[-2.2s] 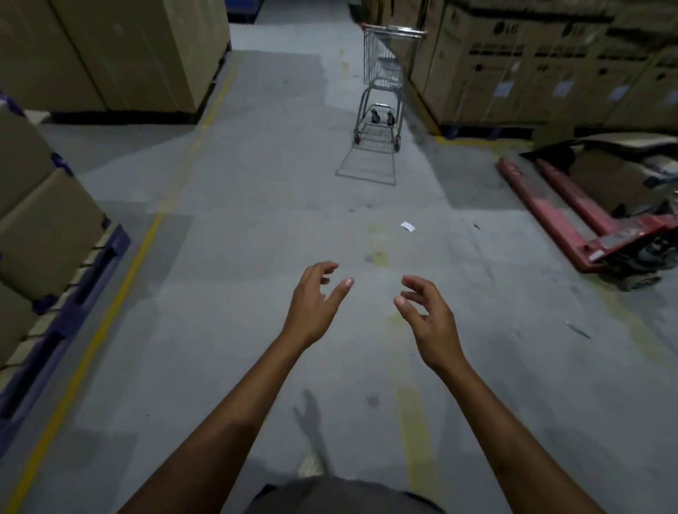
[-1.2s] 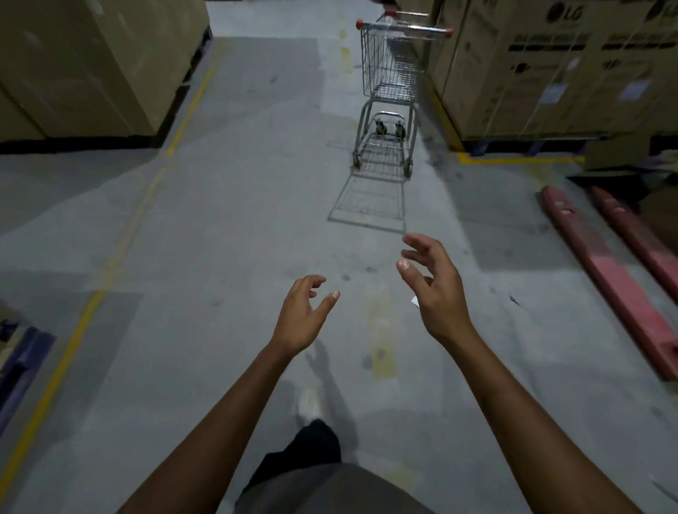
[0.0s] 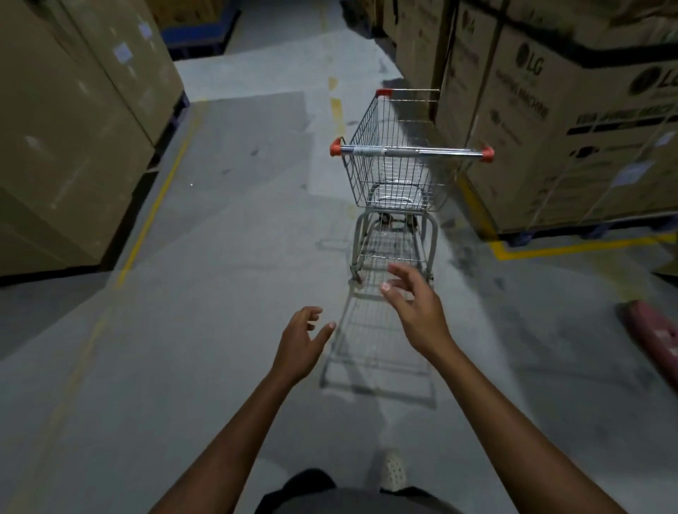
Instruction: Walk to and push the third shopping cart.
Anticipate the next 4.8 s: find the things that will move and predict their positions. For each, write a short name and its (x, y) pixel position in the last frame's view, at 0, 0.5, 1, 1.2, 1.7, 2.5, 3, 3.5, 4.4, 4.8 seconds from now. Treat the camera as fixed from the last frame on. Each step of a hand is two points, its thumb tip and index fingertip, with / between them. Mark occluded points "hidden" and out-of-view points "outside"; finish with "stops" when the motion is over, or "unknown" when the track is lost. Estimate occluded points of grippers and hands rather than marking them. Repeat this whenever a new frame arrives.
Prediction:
metal shopping cart with orange handle ends: (394, 180) (394, 180) (394, 180) (402, 172) (401, 171) (407, 176) (429, 192) (457, 219) (577, 336) (644, 452)
left hand: (332, 324)/(323, 313) (354, 184)/(350, 178) (378, 120)/(375, 124) (391, 144)/(384, 136) (394, 147)/(374, 151) (390, 157)/(365, 168) (380, 175)/(361, 183) (400, 216)/(375, 213) (454, 320)/(435, 292) (468, 375)/(462, 337)
right hand: (382, 284)/(387, 265) (393, 161)/(401, 155) (390, 139)/(411, 121) (398, 161)/(411, 138) (401, 156)/(411, 147) (394, 165)/(421, 175) (385, 188)/(413, 202) (403, 228)/(436, 245) (453, 333)/(485, 381) (461, 389)/(480, 452)

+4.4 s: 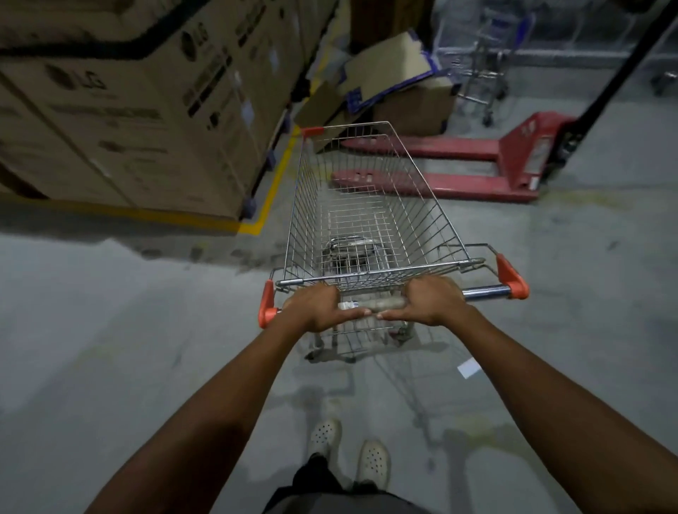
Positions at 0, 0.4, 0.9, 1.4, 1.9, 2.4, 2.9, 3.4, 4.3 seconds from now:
metal shopping cart with orange handle ends: (358, 223) (439, 232) (534, 292) (630, 416) outside outside outside outside hidden
left hand: (369, 312)/(325, 315) (425, 325)/(379, 312) (463, 374)/(423, 337) (506, 470)/(470, 405) outside/(509, 504) outside outside outside unknown
right hand: (378, 319)/(418, 310) (431, 336)/(474, 343) (464, 385)/(508, 424) (499, 488)/outside outside outside outside outside unknown

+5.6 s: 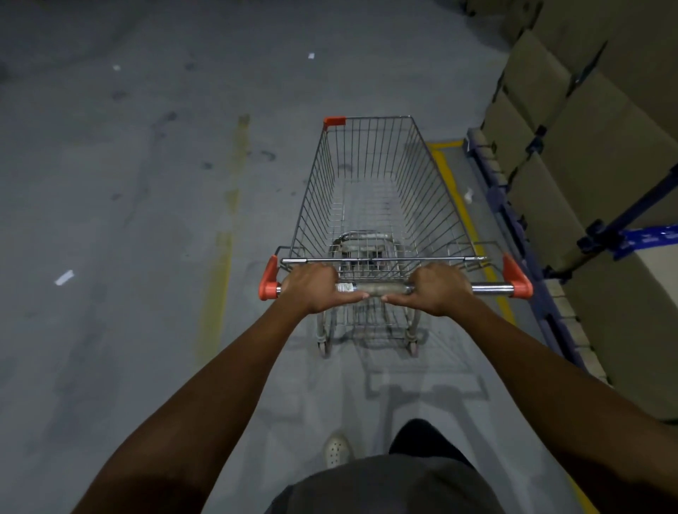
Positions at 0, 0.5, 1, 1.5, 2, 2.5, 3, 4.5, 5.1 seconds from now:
metal shopping cart with orange handle ends: (369, 212) (375, 112) (375, 63) (356, 24) outside outside outside outside outside
left hand: (367, 294)/(324, 296) (369, 173)/(338, 180) (374, 111)/(345, 123) (356, 64)/(334, 71) (346, 27)/(326, 40) (345, 2)/(329, 8) outside outside outside
right hand: (382, 301)/(424, 299) (390, 168)/(419, 173) (389, 110)/(412, 121) (370, 62)/(393, 72) (357, 27)/(378, 41) outside/(372, 8) outside outside outside

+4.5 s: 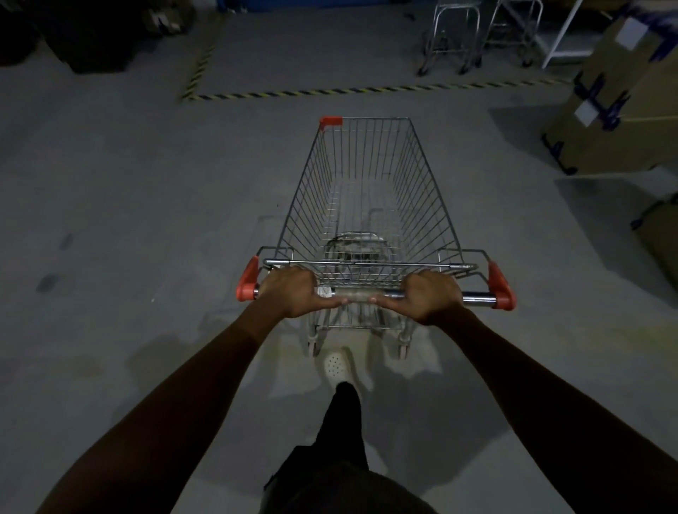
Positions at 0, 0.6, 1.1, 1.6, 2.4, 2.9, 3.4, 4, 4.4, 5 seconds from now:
metal shopping cart with orange handle ends: (363, 214) (382, 86) (408, 32) outside outside outside outside outside outside outside
left hand: (344, 301)/(304, 300) (374, 147)/(345, 154) (403, 75)/(375, 90) (408, 41)/(385, 50) outside/(376, 2) outside outside outside outside outside
right hand: (370, 298)/(415, 305) (394, 136)/(418, 155) (417, 69)/(435, 90) (422, 35)/(443, 46) outside/(422, 1) outside outside outside outside outside

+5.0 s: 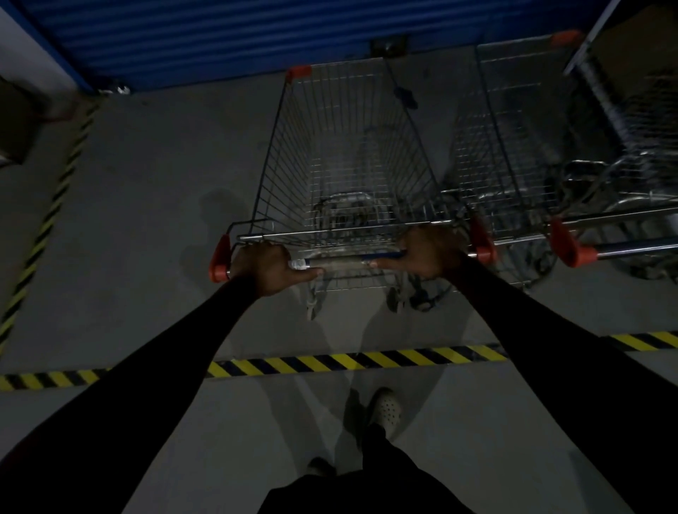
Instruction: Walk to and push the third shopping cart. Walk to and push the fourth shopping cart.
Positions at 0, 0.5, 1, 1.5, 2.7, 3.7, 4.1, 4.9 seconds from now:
metal shopping cart with orange handle ends: (345, 170) (334, 174) (312, 200) (307, 223) (341, 262) hidden hidden hidden
left hand: (322, 270)/(281, 278) (314, 275)/(283, 271) (304, 301)/(275, 288) (301, 329)/(262, 324) (297, 375)/(268, 352) outside unknown
right hand: (375, 263)/(417, 264) (371, 264)/(412, 267) (359, 297)/(407, 297) (360, 321)/(407, 321) (325, 372)/(312, 338) unknown

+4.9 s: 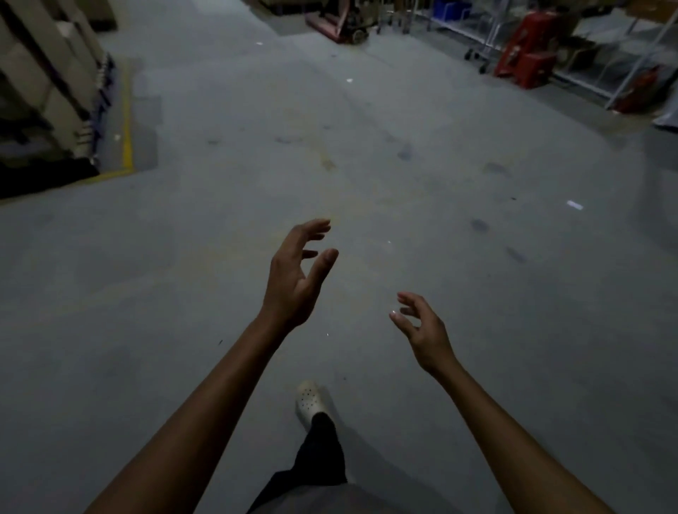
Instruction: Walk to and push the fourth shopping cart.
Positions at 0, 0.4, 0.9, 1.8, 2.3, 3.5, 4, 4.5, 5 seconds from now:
left hand: (331, 243)/(329, 223) (295, 159)/(293, 162) (305, 110)/(300, 112) (312, 3)/(308, 8) (333, 9)/(330, 13) outside outside outside outside
right hand: (389, 311)/(396, 294) (328, 149)/(333, 144) (330, 52)/(331, 49) (329, 7)/(333, 11) outside outside outside outside outside

